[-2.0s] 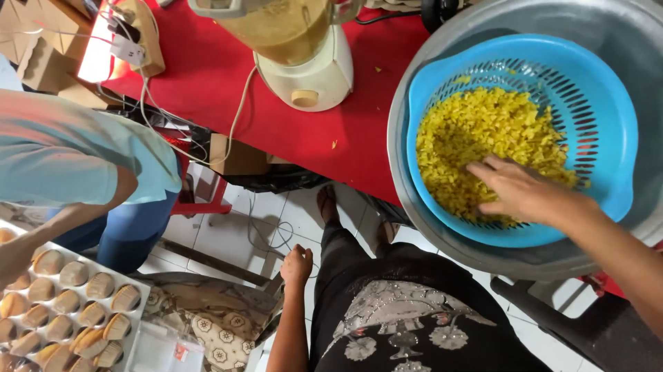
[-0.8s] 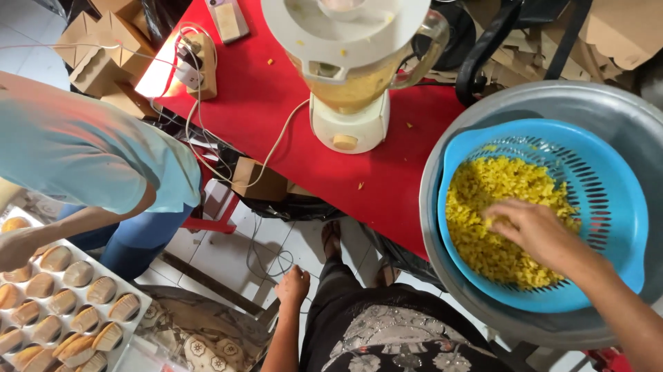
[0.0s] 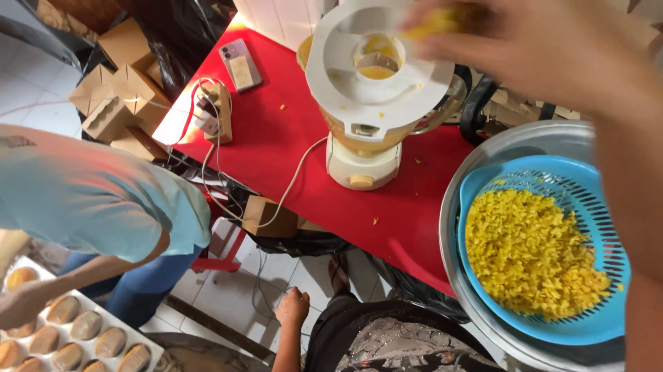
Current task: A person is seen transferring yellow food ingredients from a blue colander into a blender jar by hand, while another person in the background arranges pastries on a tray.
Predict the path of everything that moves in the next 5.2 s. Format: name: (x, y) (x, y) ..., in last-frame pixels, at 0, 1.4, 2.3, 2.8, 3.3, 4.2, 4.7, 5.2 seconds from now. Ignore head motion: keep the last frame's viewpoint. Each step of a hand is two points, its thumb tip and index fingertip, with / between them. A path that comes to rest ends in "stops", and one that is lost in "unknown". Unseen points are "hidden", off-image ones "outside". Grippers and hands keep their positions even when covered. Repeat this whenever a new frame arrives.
handful of chopped yellow food: (439, 23) (364, 71) hidden hidden hidden hidden hidden hidden
handful of chopped yellow food: hidden hidden hidden hidden (544, 245) (555, 249) (545, 248) (541, 86)
left hand: (303, 295)/(300, 299) (298, 290)/(296, 296) (325, 277)/(318, 282) (319, 286)/(313, 289) (316, 293)/(312, 297) (318, 282)/(311, 285) (309, 284)/(305, 289) (295, 294)/(295, 298)
right hand: (421, 50)/(408, 28) (394, 53)/(391, 73) (514, 252)/(512, 250) (531, 289)/(496, 267) (532, 254)/(524, 246) (544, 252)/(540, 250) (532, 251)/(528, 242) (528, 102)/(517, 71)

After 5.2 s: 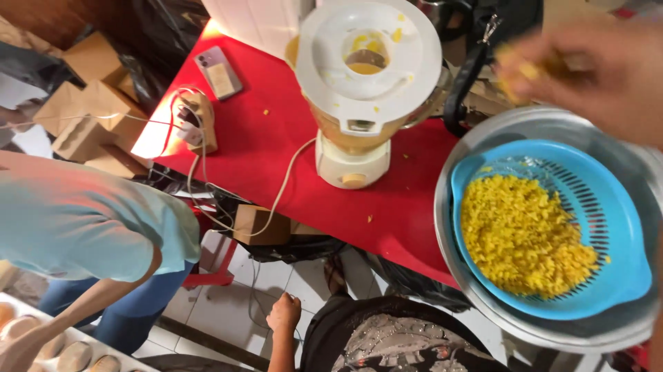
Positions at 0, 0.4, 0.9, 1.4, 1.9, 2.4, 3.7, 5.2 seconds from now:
handful of chopped yellow food: (523, 72) (356, 53) (350, 60) (349, 60) hidden hidden hidden hidden
left hand: (294, 301)/(293, 305) (289, 305)/(288, 309) (290, 294)/(290, 301) (287, 297)/(289, 302) (289, 294)/(290, 300) (290, 295)/(290, 299) (292, 294)/(291, 298) (322, 289)/(317, 293)
right hand: (512, 88)/(499, 60) (359, 54)/(346, 52) (360, 60)/(355, 62) (421, 65)/(362, 65) (407, 61)/(375, 72) (366, 51)/(362, 58) (363, 49)/(348, 57) (530, 253)/(538, 260)

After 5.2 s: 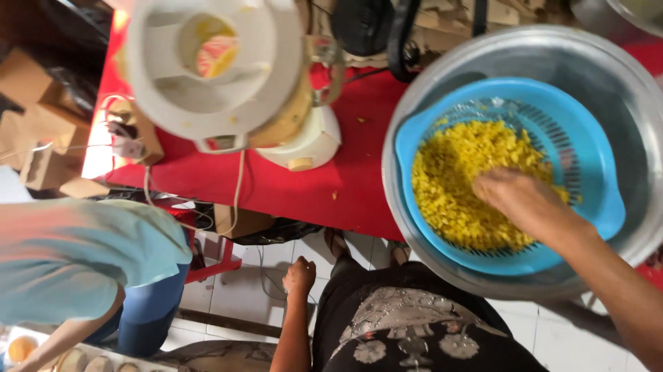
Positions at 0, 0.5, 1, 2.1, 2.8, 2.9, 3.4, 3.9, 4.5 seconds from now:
handful of chopped yellow food: hidden (383, 61) (208, 41) hidden hidden hidden hidden hidden hidden
handful of chopped yellow food: hidden hidden hidden hidden hidden hidden hidden (497, 182) (213, 5)
left hand: (310, 263)/(308, 267) (298, 267)/(296, 271) (289, 278)/(290, 280) (301, 259)/(299, 265) (301, 266)/(297, 269) (302, 263)/(300, 268) (298, 269)/(296, 272) (306, 261)/(304, 267) (292, 279)/(293, 285)
right hand: (493, 201)/(500, 209) (392, 97)/(361, 67) (209, 45)/(202, 28) (500, 169)/(508, 151) (489, 177)/(479, 161) (490, 178)/(488, 186) (495, 221)/(475, 216) (487, 188)/(480, 177) (215, 39)/(205, 21)

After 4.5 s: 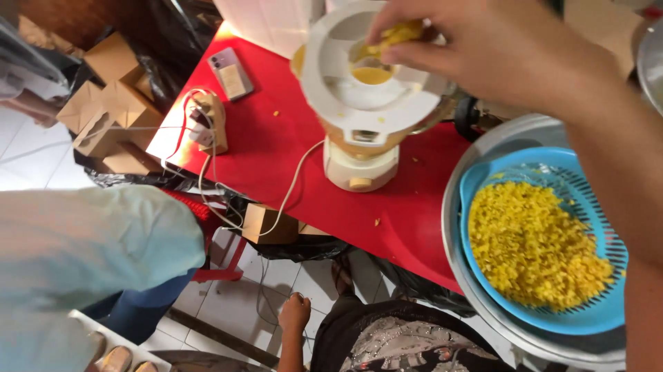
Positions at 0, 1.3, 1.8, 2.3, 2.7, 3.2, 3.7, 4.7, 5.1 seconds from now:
handful of chopped yellow food: hidden hidden hidden hidden hidden hidden (556, 245) (541, 128) (366, 57)
left hand: (304, 300)/(303, 306) (305, 299)/(304, 303) (325, 293)/(320, 297) (337, 292)/(331, 294) (326, 301)/(320, 304) (328, 294)/(323, 300) (327, 294)/(323, 299) (315, 301)/(312, 305) (307, 306)/(304, 310)

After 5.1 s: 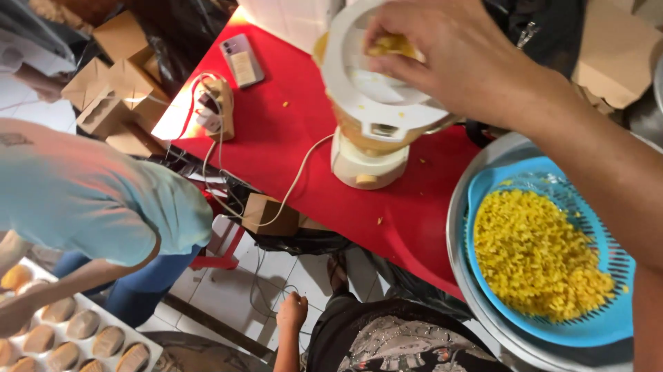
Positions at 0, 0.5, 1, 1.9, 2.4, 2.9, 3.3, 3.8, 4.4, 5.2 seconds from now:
handful of chopped yellow food: hidden hidden hidden hidden hidden hidden hidden hidden (528, 254) (407, 32)
left hand: (303, 297)/(300, 301) (295, 283)/(293, 288) (294, 291)/(293, 297) (295, 292)/(294, 297) (294, 295)/(293, 301) (302, 291)/(300, 296) (314, 291)/(310, 293) (327, 294)/(321, 297) (323, 290)/(319, 294) (299, 298)/(297, 303)
right hand: (374, 59)/(372, 45) (396, 58)/(388, 44) (392, 50)/(393, 48) (445, 66)/(444, 60) (386, 55)/(394, 59) (522, 118)/(513, 107) (542, 214)/(535, 208) (510, 260)/(505, 255) (528, 266)/(515, 252) (414, 44)/(395, 34)

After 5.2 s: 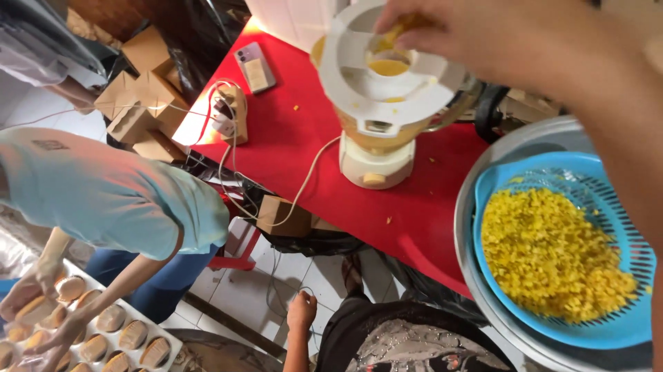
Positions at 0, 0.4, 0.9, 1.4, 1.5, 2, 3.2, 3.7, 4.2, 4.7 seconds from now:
handful of chopped yellow food: (399, 31) (384, 47) hidden hidden hidden hidden hidden hidden hidden hidden
left hand: (312, 297)/(310, 302) (310, 300)/(308, 304) (311, 296)/(308, 301) (321, 293)/(319, 296) (325, 295)/(323, 299) (343, 295)/(338, 297) (332, 300)/(329, 304) (340, 287)/(336, 291) (336, 286)/(333, 290) (331, 288)/(327, 292)
right hand: (406, 42)/(388, 34) (390, 52)/(381, 48) (394, 73)/(384, 63) (517, 145)/(503, 140) (533, 180)/(519, 176) (495, 231)/(491, 227) (547, 263)/(546, 256) (552, 255)/(539, 244) (561, 277)/(553, 255) (573, 263)/(556, 256)

